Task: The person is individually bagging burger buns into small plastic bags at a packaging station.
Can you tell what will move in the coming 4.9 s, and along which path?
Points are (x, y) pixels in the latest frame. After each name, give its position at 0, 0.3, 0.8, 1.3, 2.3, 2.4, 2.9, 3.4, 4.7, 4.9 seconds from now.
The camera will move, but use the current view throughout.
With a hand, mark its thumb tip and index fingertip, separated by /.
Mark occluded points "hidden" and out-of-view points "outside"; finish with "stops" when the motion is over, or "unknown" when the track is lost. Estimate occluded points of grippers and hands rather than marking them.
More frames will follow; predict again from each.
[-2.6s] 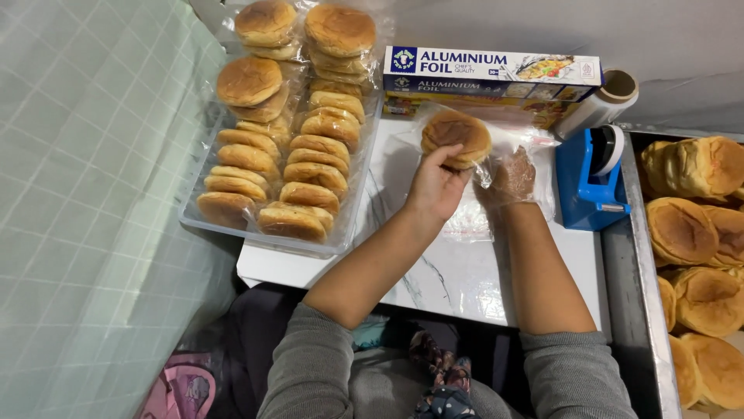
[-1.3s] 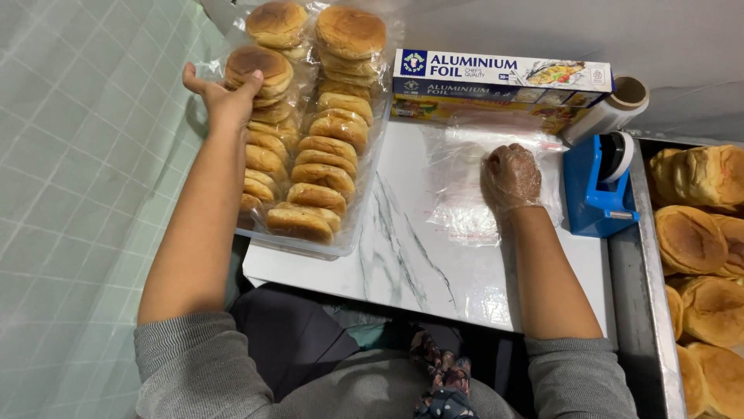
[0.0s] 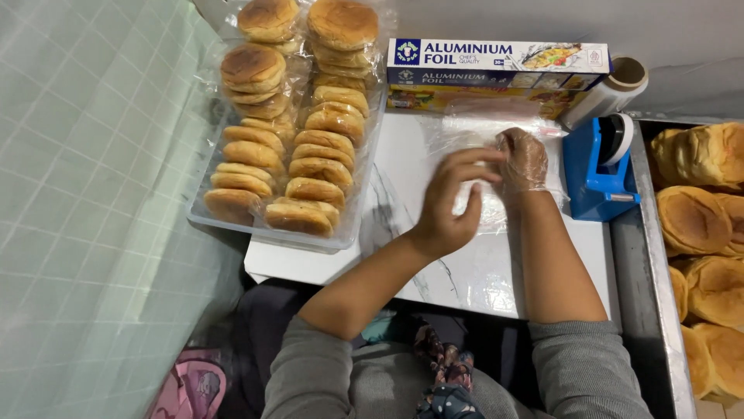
small clear plastic bag: (474, 175) (485, 164) (486, 158) (490, 159) (489, 159) (489, 158) (500, 148) (501, 140) (492, 170) (493, 163)
left hand: (473, 178)/(487, 173) (485, 176)/(505, 168) (505, 215)/(509, 171) (503, 191)/(514, 184) (481, 156)/(493, 119) (477, 157)/(497, 124) (482, 146)/(485, 142) (481, 150)/(488, 142) (474, 147)/(467, 141) (471, 140)/(465, 140)
right hand: (506, 136)/(503, 137) (557, 120)/(544, 122) (558, 116)/(545, 123) (572, 113)/(561, 118) (472, 155)/(481, 124) (481, 146)/(487, 122) (513, 125)/(517, 117) (502, 141)/(522, 90) (485, 156)/(501, 142) (496, 136)/(503, 146)

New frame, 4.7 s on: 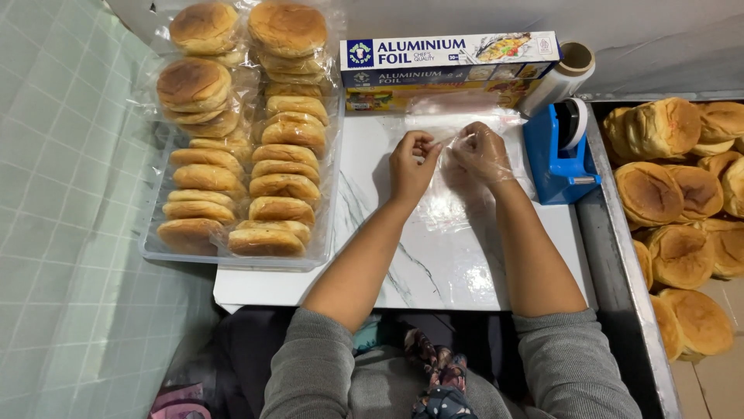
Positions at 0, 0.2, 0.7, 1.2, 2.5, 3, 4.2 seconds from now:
small clear plastic bag: (459, 169) (459, 164) (448, 147) (425, 135) (458, 127) (467, 123) (494, 125)
left hand: (438, 146)/(430, 140) (434, 139)/(429, 139) (454, 151)/(443, 156) (454, 154)/(445, 159) (472, 174)/(467, 180) (469, 172)/(464, 174) (461, 161)/(450, 136)
right hand: (450, 152)/(464, 136) (458, 132)/(466, 141) (456, 144)/(441, 134) (460, 135)/(439, 110) (478, 120)/(458, 88) (499, 113)/(464, 84) (530, 106)/(518, 69)

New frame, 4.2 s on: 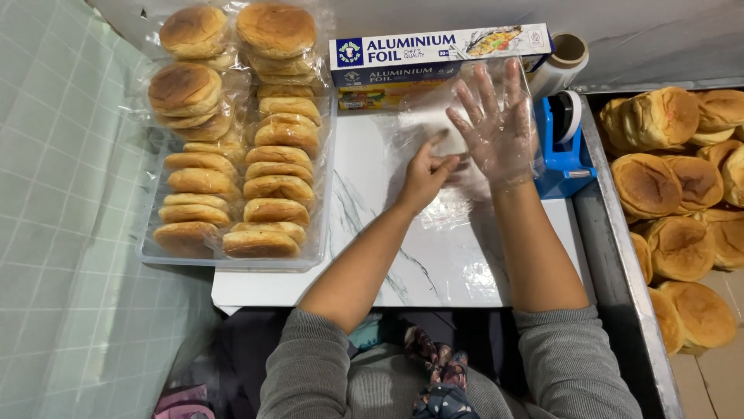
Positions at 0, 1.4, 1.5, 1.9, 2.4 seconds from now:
small clear plastic bag: (488, 120) (456, 161) (455, 161) (455, 147) (456, 144)
left hand: (457, 158)/(446, 133) (405, 131)/(412, 113) (406, 132)/(414, 114) (404, 131)/(412, 116) (394, 131)/(406, 114)
right hand: (523, 100)/(511, 62) (457, 126)/(406, 134) (454, 127)/(406, 136) (465, 124)/(430, 119) (508, 111)/(461, 100)

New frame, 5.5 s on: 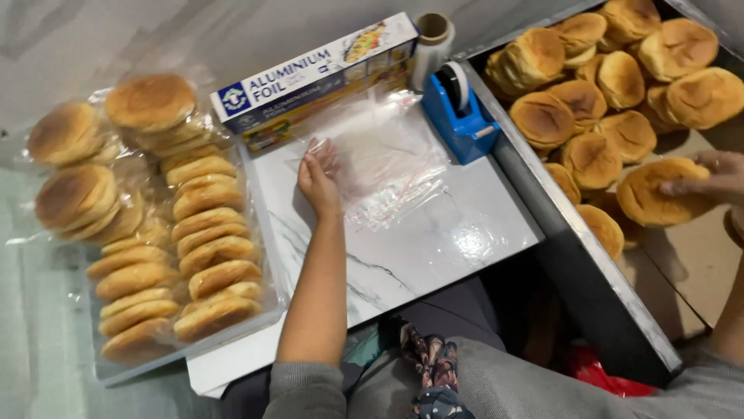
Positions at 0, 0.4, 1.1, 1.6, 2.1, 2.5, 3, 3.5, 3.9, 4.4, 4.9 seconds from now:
small clear plastic bag: (370, 145) (367, 145) (378, 145) (373, 140) (372, 141) (378, 146) (377, 135) (372, 131) (376, 126) (377, 118) (378, 118)
golden burger bun: (663, 192) (657, 143) (437, 124) (380, 136) (360, 146) (360, 154) (363, 143) (359, 138) (368, 131) (367, 120) (368, 120)
left hand: (306, 155)/(314, 140) (308, 157)/(318, 143) (322, 157)/(332, 144) (349, 150)/(337, 136) (368, 159)/(339, 133) (381, 171)/(351, 142) (374, 163)/(347, 137) (366, 155)/(342, 132) (368, 157)/(342, 132) (377, 160)/(358, 147) (336, 154)/(333, 135)
right hand: (666, 181)/(673, 165) (656, 141)/(650, 130) (434, 117)/(436, 101) (400, 126)/(399, 117) (383, 156)/(377, 139) (378, 161)/(376, 141) (387, 152)/(395, 137) (388, 153)/(395, 141) (374, 142)/(373, 124) (380, 132)/(382, 113) (381, 133)/(379, 113)

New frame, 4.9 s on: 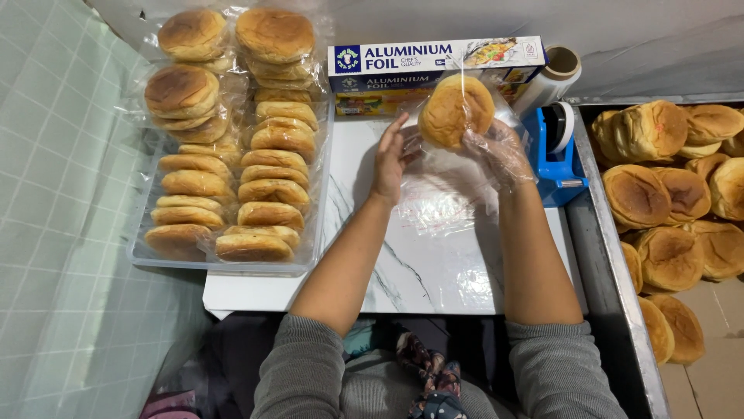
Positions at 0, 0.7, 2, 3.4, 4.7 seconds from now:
small clear plastic bag: (458, 114) (449, 134) (462, 130) (440, 153) (443, 142)
golden burger bun: (457, 112) (430, 133) (451, 142) (434, 161) (439, 142)
left hand: (403, 137)/(405, 118) (427, 147)/(416, 135) (384, 129)/(418, 123) (408, 127)/(406, 133) (408, 154)/(404, 164)
right hand: (458, 130)/(461, 109) (497, 118)/(485, 100) (467, 127)/(471, 110) (482, 126)/(482, 131) (474, 139)/(483, 150)

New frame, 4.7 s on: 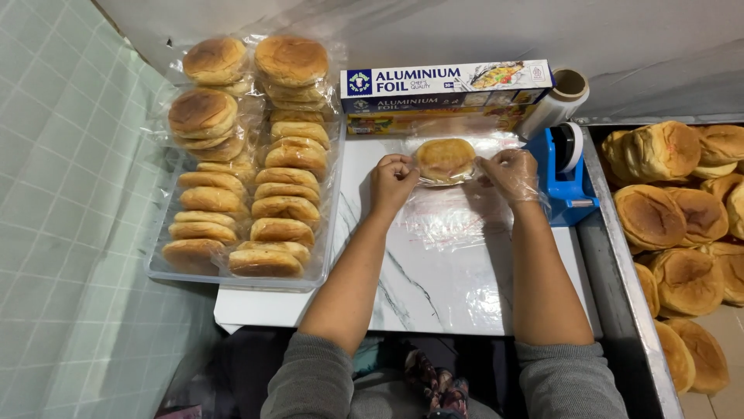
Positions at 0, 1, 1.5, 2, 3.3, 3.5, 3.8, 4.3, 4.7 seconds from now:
small clear plastic bag: (449, 161) (446, 158) (443, 155) (430, 165) (219, 164) (186, 174) (187, 176) (194, 182) (192, 184)
golden burger bun: (445, 161) (443, 160) (444, 159) (428, 169) (219, 164) (186, 174) (187, 176) (194, 182) (192, 184)
left hand: (415, 173)/(410, 182) (420, 169)/(420, 175) (444, 172)/(424, 146) (430, 158)/(424, 152) (216, 160)/(214, 155) (185, 169)/(180, 164) (189, 184)/(134, 192) (174, 190)/(139, 198) (150, 190)/(131, 205)
right hand: (479, 158)/(488, 169) (443, 178)/(446, 166) (454, 163)/(463, 146) (442, 175)/(442, 170) (442, 173)/(454, 165) stops

